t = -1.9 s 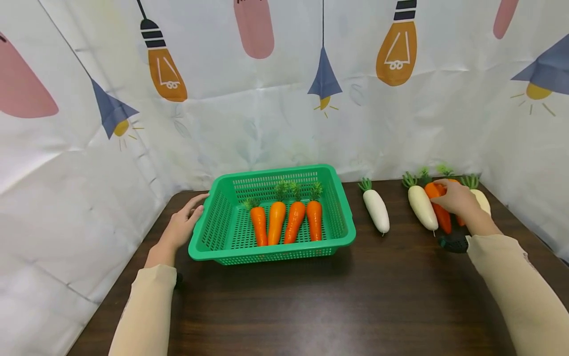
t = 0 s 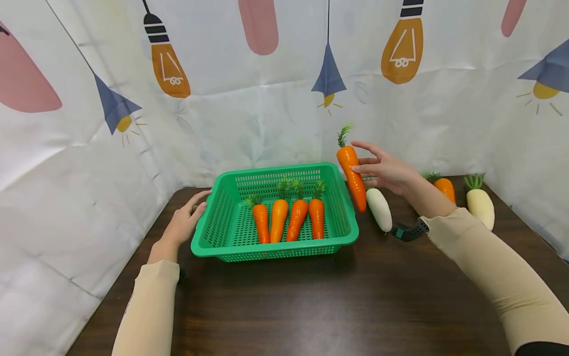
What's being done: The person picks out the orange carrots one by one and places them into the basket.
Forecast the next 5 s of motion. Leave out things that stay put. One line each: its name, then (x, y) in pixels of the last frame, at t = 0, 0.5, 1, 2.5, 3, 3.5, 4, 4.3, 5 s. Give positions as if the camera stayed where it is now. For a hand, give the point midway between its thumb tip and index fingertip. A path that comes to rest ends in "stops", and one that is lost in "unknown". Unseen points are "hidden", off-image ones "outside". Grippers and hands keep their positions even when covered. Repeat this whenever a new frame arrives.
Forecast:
orange carrot with green top: (352, 175) (309, 172) (287, 181) (287, 215) stops
right hand: (346, 153) (299, 152) (276, 165) (275, 202) (276, 205) (275, 190) (330, 176) (367, 173) (434, 184)

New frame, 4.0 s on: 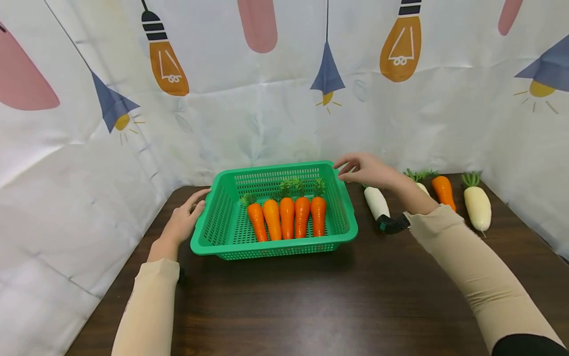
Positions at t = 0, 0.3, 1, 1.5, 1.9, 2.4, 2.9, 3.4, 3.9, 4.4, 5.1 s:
orange carrot with leafy top: (445, 195) (445, 195) (445, 195) (448, 197) (451, 196) (460, 180) (452, 162) (411, 160) (342, 167) (305, 178) (296, 185)
right hand: (329, 174) (365, 171) (432, 182) (438, 187) (440, 183) (451, 165) (443, 144) (402, 141) (332, 145) (292, 159) (280, 170)

